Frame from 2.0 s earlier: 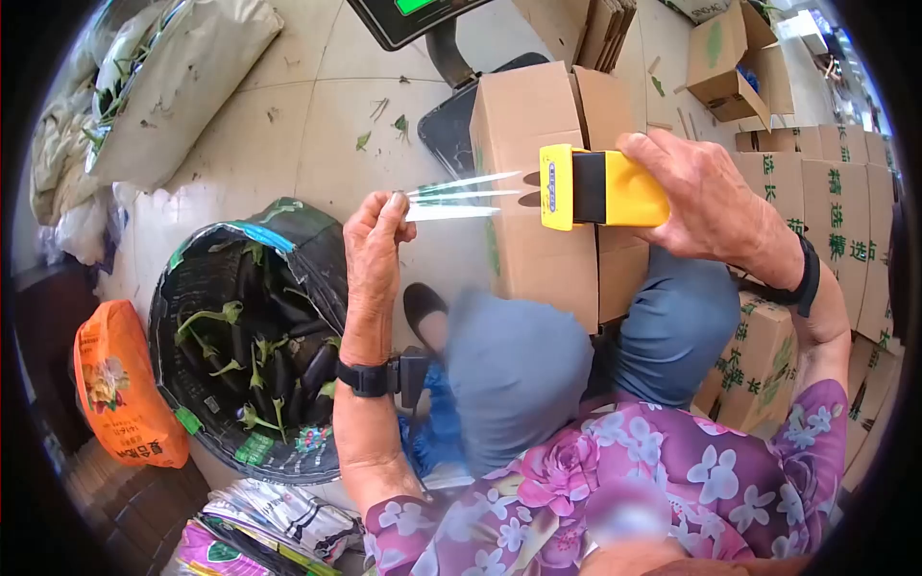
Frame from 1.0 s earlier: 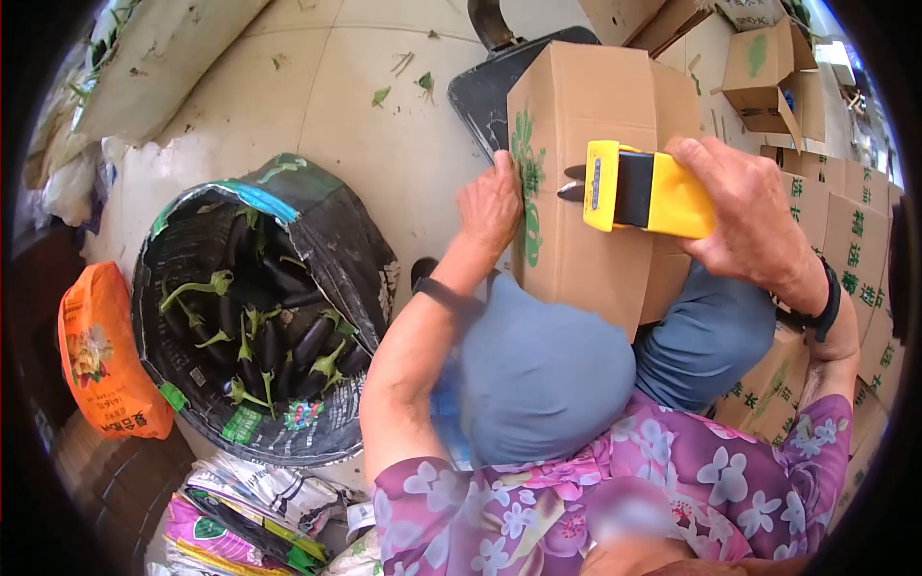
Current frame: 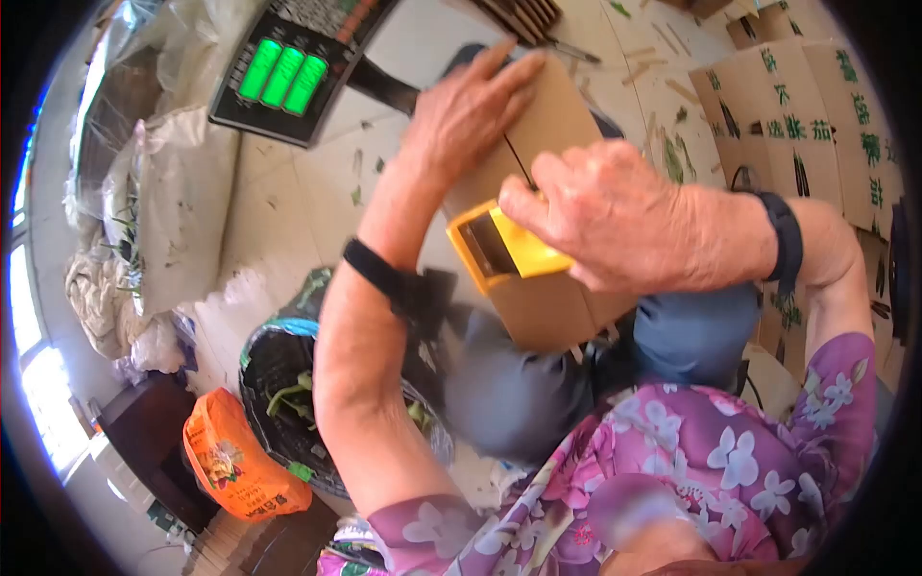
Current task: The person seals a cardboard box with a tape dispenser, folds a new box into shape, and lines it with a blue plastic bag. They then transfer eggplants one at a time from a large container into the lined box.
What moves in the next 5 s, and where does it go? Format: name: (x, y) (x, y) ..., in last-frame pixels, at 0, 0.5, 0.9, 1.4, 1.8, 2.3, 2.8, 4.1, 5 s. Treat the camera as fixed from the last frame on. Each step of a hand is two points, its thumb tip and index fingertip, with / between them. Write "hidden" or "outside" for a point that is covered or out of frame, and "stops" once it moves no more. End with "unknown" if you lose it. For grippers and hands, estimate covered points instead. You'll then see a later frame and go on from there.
yellow tape dispenser: (507, 245) (500, 248) (490, 253) (607, 206) (646, 171) (632, 187) (633, 174) (712, 198) (709, 182)
closed cardboard box with green print: (545, 202) (533, 245) (524, 250) (514, 230) (518, 229) (509, 221) (549, 214) (554, 203) (546, 214)
left hand: (525, 89)/(539, 52) (553, 89)/(553, 78) (553, 84)/(548, 82) (540, 85)/(538, 82) (533, 90)/(547, 76) (445, 219)/(469, 207) (464, 199)/(485, 190) (561, 86)/(554, 50) (541, 85)/(532, 57)
right hand: (569, 228)/(540, 194) (550, 213)/(536, 192) (540, 218)/(527, 195) (658, 198)/(625, 150) (660, 182)/(651, 143) (643, 195)/(632, 157) (654, 201)/(631, 138) (718, 220)/(725, 166) (717, 215)/(722, 156)

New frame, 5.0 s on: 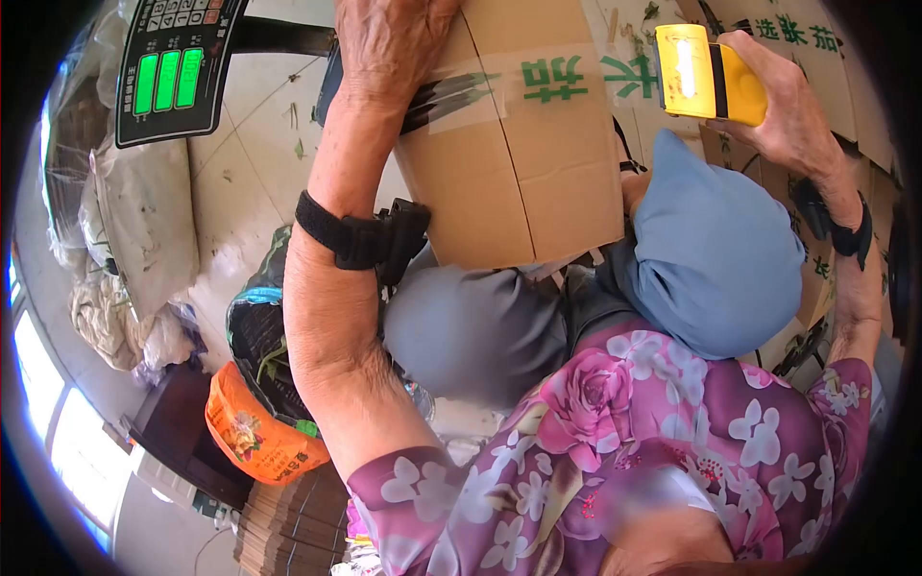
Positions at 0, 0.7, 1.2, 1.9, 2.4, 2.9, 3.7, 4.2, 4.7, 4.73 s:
yellow tape dispenser: (709, 76) (702, 79) (651, 77) (626, 69) (348, 161) (576, 63) (620, 76) (374, 133) (467, 98) (495, 91)
closed cardboard box with green print: (507, 122) (515, 113) (534, 94) (504, 106) (424, 133) (425, 123) (448, 121) (398, 144) (387, 141) (389, 140)
left hand: outside outside outside (394, 94)/(438, 80) (313, 139)/(311, 111) (316, 131)/(323, 107) (325, 135)/(378, 118) (272, 152)/(328, 102) (276, 145)/(310, 140) (277, 146)/(311, 141)
right hand: (721, 117)/(722, 46) (712, 121)/(714, 55) (661, 104)/(662, 51) (661, 94)/(644, 9) (416, 153)/(362, 106) (627, 91)/(603, 22) (629, 100)/(615, 50) (450, 118)/(398, 66) (540, 118)/(488, 27) (559, 117)/(518, 26)

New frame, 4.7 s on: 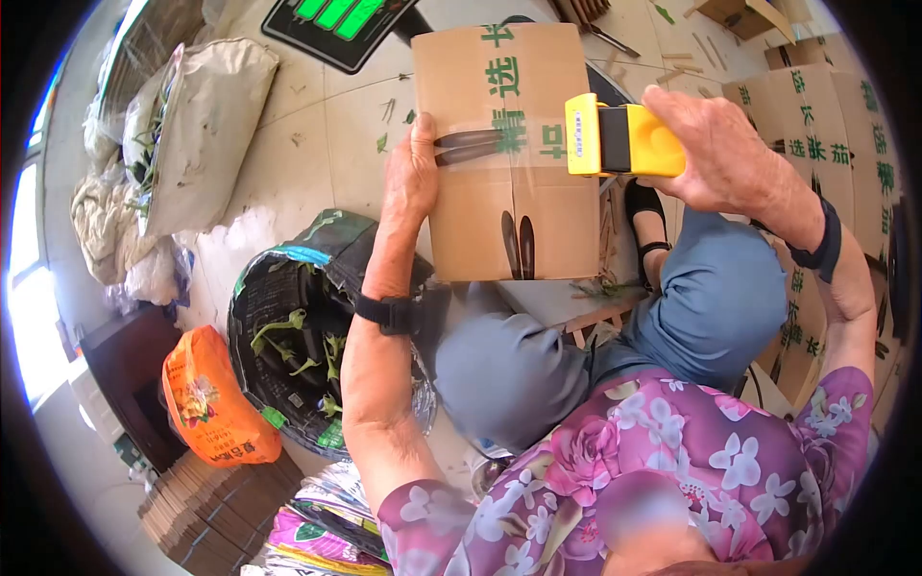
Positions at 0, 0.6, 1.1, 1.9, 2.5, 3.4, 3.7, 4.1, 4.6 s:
yellow tape dispenser: (622, 138) (684, 168) (664, 166) (743, 109) (684, 117) (721, 150) (708, 147) (705, 135) (605, 114)
closed cardboard box with green print: (507, 153) (476, 158) (476, 157) (581, 147) (594, 174) (587, 192) (576, 181) (569, 152) (571, 139)
left hand: (424, 115)/(436, 129) (413, 120)/(434, 147) (404, 122)/(425, 152) (653, 154)/(603, 61) (473, 205)/(489, 213) (422, 139)/(442, 131) (424, 132)/(477, 132) (417, 67)/(452, 67) (476, 124)/(517, 121)
right hand: (652, 167)/(651, 105) (691, 189)/(702, 157) (680, 185)/(685, 155) (744, 91)/(732, 99) (670, 94)/(668, 112) (731, 123)/(714, 135) (715, 124)/(698, 125) (710, 122)/(690, 110) (612, 180)/(612, 91)

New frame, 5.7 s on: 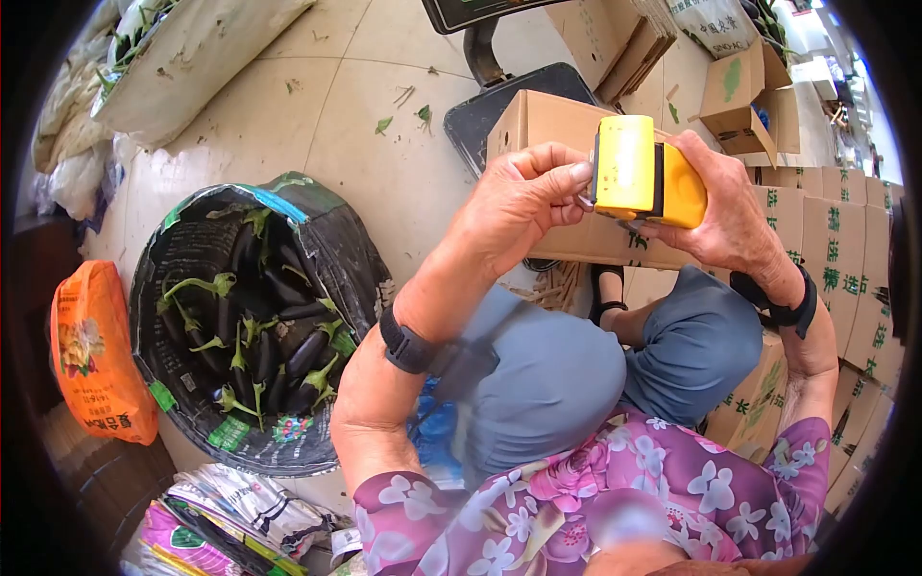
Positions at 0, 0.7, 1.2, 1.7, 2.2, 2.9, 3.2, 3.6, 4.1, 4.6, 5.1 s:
yellow tape dispenser: (647, 174) (645, 175) (676, 169) (655, 172) (650, 178) (676, 185) (681, 182) (664, 187) (727, 224) (705, 232) (668, 248)
closed cardboard box with green print: (591, 187) (591, 187) (591, 187) (591, 187) (591, 187) (591, 187) (591, 187) (595, 198) (590, 205) (596, 201) (574, 197)
left hand: (580, 163)/(596, 164) (559, 159)/(563, 170) (364, 156)/(372, 165) (443, 168)/(444, 180) (482, 170)/(475, 182) (480, 152)/(467, 134) (499, 135)/(489, 123) (548, 105)/(519, 87) (525, 112)/(495, 94) (530, 99)/(497, 98) (495, 87)/(458, 108)
right hand: (648, 228)/(663, 153) (651, 228)/(666, 152) (686, 208)/(701, 153) (666, 207)/(681, 154) (654, 209)/(665, 151) (674, 221)/(680, 163) (675, 219)/(686, 163) (677, 220)/(688, 164) (731, 246)/(748, 210) (699, 248)/(720, 223) (669, 263)/(685, 238)

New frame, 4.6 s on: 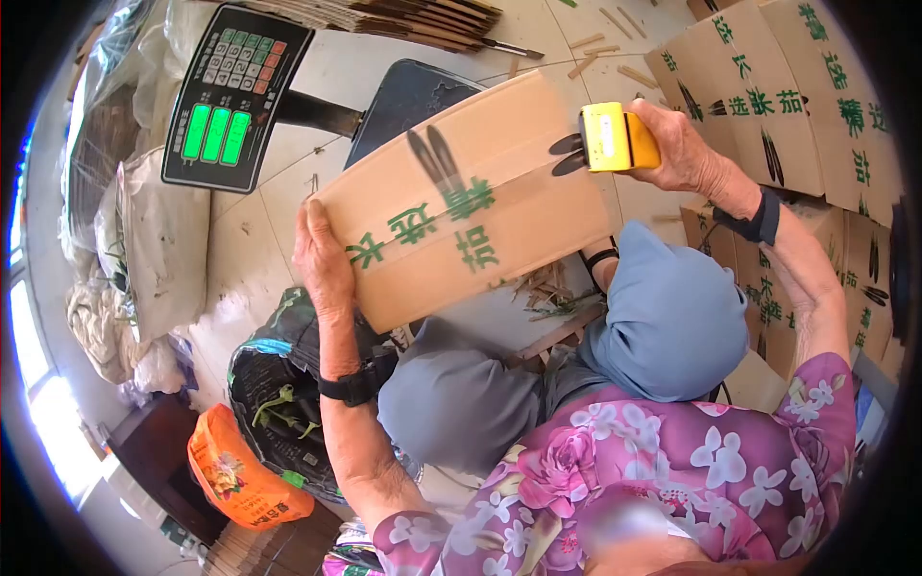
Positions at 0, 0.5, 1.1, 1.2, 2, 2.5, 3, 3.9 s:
yellow tape dispenser: (619, 138) (613, 162) (613, 146) (578, 157) (547, 66) stops
closed cardboard box with green print: (461, 202) (437, 214) (442, 212) (442, 212) (525, 194) (533, 110) (842, 190) (843, 172)
left hand: (313, 202)/(316, 197) (291, 212)/(306, 218) (290, 213)/(316, 207) (289, 216)/(320, 203) (403, 246)/(428, 246) (374, 253)/(393, 247) (566, 92)/(567, 92) (806, 70)/(763, 70)
right hand: (617, 166)/(627, 121) (622, 179)/(624, 142) (569, 166)/(565, 155) (598, 179)/(591, 148) (606, 122)/(592, 126) (686, 69)/(635, 90) (850, 258)/(820, 239) (824, 246)/(816, 243)

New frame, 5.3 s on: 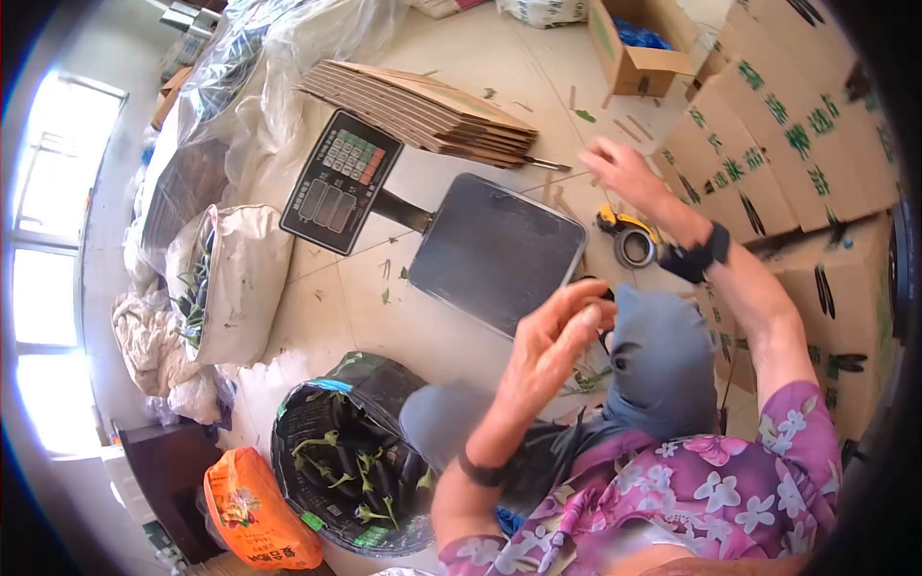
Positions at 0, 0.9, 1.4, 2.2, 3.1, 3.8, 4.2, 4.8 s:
foldable cardboard box blank: (425, 92) (447, 78) (551, 54) (458, 193) (487, 267) (485, 263) (482, 276) (456, 241)
left hand: (594, 309)/(602, 287) (492, 340)/(506, 304) (522, 353)/(536, 324) (279, 376)/(280, 344) (292, 322)/(280, 307) (294, 339)/(288, 323) (326, 382)/(321, 386) (333, 348)/(333, 326)
right hand: (584, 157)/(589, 164) (480, 78)/(482, 68) (641, 68)/(646, 56) (741, 313)/(752, 303) (555, 295)/(561, 281) (521, 310)/(542, 295) (515, 272)/(523, 245) (533, 285)/(558, 262)

